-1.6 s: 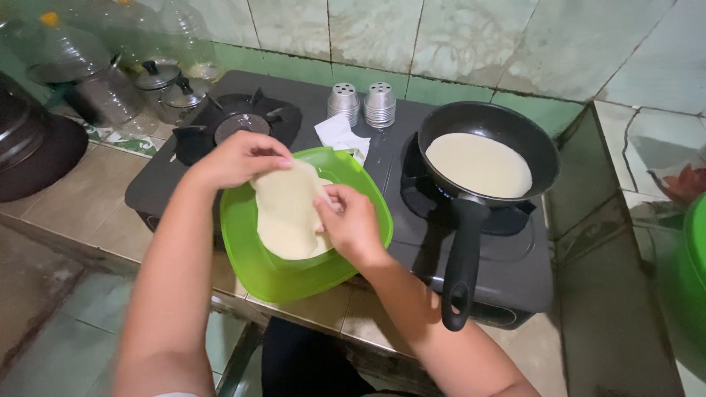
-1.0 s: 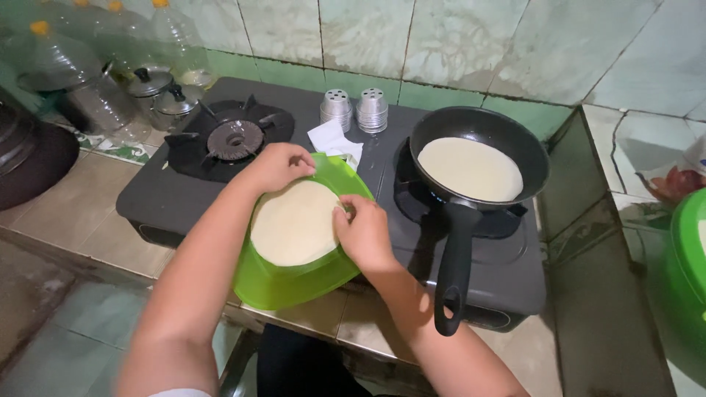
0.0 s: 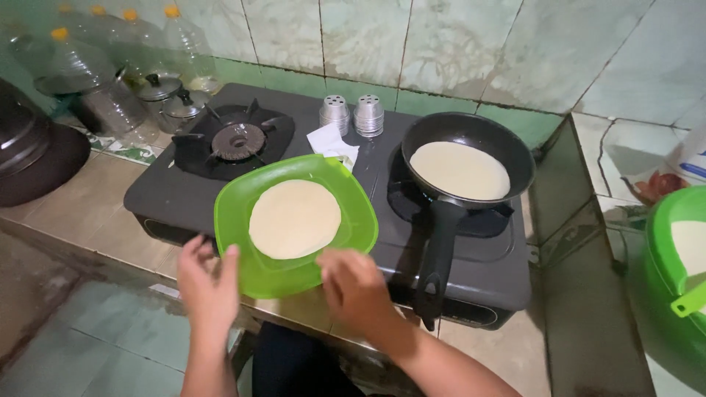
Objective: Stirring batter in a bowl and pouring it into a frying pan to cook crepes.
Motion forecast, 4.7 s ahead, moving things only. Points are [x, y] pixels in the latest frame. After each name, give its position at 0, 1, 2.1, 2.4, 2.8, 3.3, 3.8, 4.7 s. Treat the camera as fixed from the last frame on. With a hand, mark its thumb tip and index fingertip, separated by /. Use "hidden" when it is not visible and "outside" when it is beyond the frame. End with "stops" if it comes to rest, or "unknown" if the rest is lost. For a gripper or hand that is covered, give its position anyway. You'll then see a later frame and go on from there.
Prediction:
green plastic plate: [296, 225] [212, 145] [218, 150] stops
cooked crepe: [295, 219] [218, 143] [222, 148] stops
white paper tissue: [332, 146] [332, 146] [332, 146] [329, 148] [555, 194] [531, 206] [523, 208] [539, 193]
left hand: [235, 251]/[208, 239] [212, 191]/[192, 173] [332, 171]/[317, 143] [320, 156]/[319, 152] [491, 188]/[525, 183] [502, 206]/[530, 196] [500, 213]/[520, 202] [516, 236]/[545, 184]
right hand: [329, 271]/[325, 258] [517, 243]/[527, 228] [542, 200]/[561, 188] [545, 195]/[561, 182] [542, 210]/[598, 166] [538, 221]/[541, 193] [541, 227]/[541, 212] [542, 214]/[555, 189]

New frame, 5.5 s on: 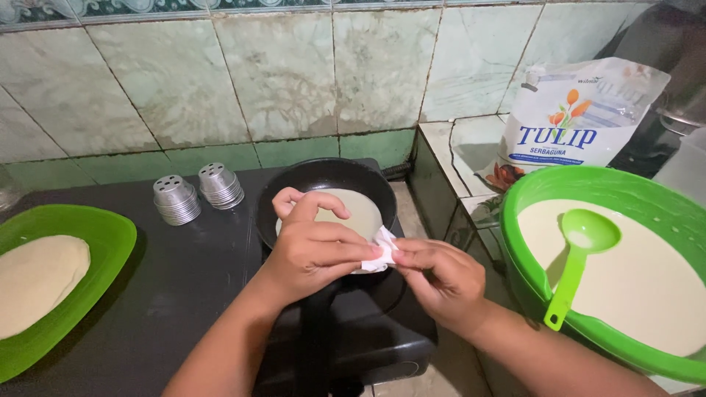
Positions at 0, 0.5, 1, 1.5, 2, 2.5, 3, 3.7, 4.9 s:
left hand: [367, 265]/[375, 253] [365, 264]/[384, 237] [363, 258]/[382, 248] [356, 259]/[379, 243] [373, 296]/[376, 257] [382, 285]/[374, 239] [354, 254]/[366, 249] [371, 276]/[371, 244] [290, 226]/[278, 197]
right hand: [397, 260]/[403, 254] [395, 261]/[388, 245] [394, 260]/[395, 254] [393, 263]/[396, 228] [402, 260]/[388, 245] [397, 262]/[393, 251] [388, 267]/[387, 249] [397, 264]/[394, 259] [380, 391]/[369, 367]

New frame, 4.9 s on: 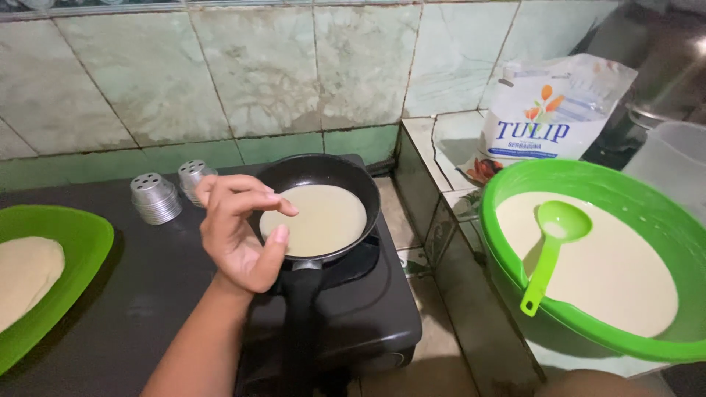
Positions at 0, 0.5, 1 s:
left hand: [281, 225]/[269, 196] [286, 228]/[279, 203] [288, 229]/[283, 204]
right hand: [372, 386]/[361, 362] [342, 319]/[338, 311] outside/[338, 394]

